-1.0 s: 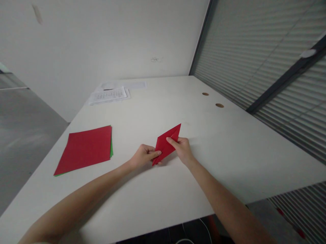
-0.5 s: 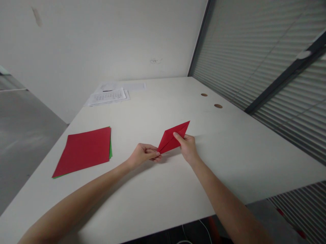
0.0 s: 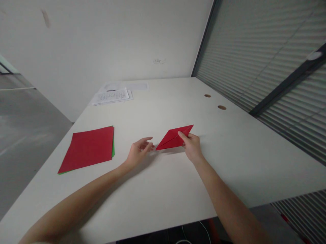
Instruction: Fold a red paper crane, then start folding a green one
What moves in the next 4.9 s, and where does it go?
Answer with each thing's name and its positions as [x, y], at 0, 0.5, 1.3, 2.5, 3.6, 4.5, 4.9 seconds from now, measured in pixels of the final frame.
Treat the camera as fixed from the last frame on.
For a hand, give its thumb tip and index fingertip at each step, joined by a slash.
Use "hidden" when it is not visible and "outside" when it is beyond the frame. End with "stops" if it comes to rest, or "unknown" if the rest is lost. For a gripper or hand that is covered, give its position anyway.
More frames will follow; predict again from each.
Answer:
folded red origami paper: [175, 138] [164, 146] [160, 149] stops
left hand: [153, 144]/[153, 139] [161, 158]/[163, 151] [159, 158]/[158, 156] [156, 155]/[156, 155] [154, 151]/[153, 154] stops
right hand: [178, 132]/[178, 136] [168, 143]/[175, 152] [163, 156]/[159, 155] [160, 152]/[159, 154] [161, 149]/[164, 152] stops

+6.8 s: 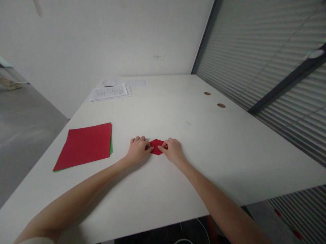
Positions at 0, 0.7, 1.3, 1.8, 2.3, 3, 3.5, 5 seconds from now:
left hand: [152, 147]/[148, 150] [154, 159]/[157, 155] [148, 158]/[150, 155] [156, 164]/[157, 151] [159, 164]/[158, 153] stops
right hand: [159, 146]/[163, 149] [159, 146]/[162, 149] [159, 146]/[162, 149] [159, 146]/[162, 149] [159, 146]/[163, 149] [161, 145]/[167, 149] [164, 143]/[160, 145] [168, 147]/[157, 145]

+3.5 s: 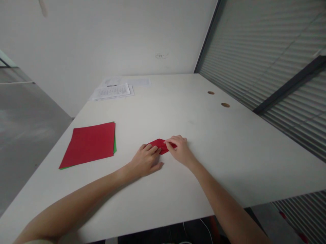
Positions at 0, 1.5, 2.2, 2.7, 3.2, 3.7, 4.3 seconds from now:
left hand: [163, 164]/[163, 152] [162, 164]/[162, 154] [160, 157]/[162, 149] [158, 157]/[159, 153] [157, 155]/[156, 157] [158, 157]/[156, 155] [156, 154]/[151, 157]
right hand: [167, 143]/[164, 144] [172, 146]/[161, 144] [164, 156]/[161, 153] [160, 155]/[158, 154] [160, 154]/[158, 154] stops

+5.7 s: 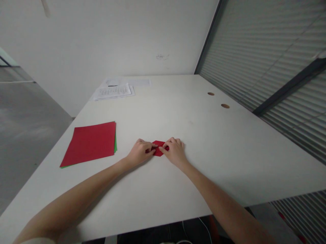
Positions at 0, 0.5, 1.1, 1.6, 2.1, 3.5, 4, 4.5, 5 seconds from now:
left hand: [154, 151]/[148, 155] [153, 154]/[148, 156] [152, 153]/[145, 157] [149, 147]/[155, 143] [152, 152]/[156, 150] [156, 155]/[159, 154] [156, 156]/[157, 155] stops

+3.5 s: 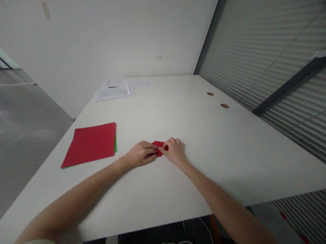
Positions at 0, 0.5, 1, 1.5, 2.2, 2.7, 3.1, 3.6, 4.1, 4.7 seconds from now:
right hand: [159, 148]/[163, 149] [161, 148]/[164, 150] [163, 148]/[166, 150] [162, 148]/[166, 149] [163, 150]/[158, 153] [162, 148]/[161, 152] [161, 155]/[158, 157] [161, 156]/[160, 156] [158, 156]/[158, 154] [157, 157]/[158, 155]

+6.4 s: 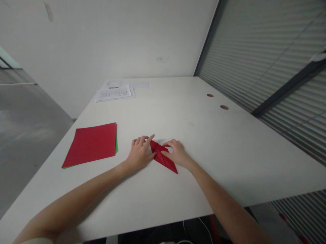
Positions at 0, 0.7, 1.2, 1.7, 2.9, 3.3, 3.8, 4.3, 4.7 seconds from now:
folded red origami paper: [162, 155] [161, 161] [163, 158] [159, 148] [165, 142] [155, 141] [162, 148] [158, 154] [159, 155]
left hand: [154, 152]/[154, 135] [156, 155]/[151, 145] [159, 154]/[152, 152] [161, 150]/[161, 147] [160, 147]/[151, 134] [160, 143]/[159, 140] [164, 149]/[164, 148] [154, 153]/[156, 144] [156, 154]/[159, 145]
right hand: [162, 151]/[162, 147] [163, 149]/[164, 148] [161, 153]/[162, 151] [161, 147]/[163, 140] [166, 143]/[170, 148] [161, 150]/[158, 141] [163, 145]/[163, 143] [160, 159]/[154, 151] [160, 156]/[157, 148]

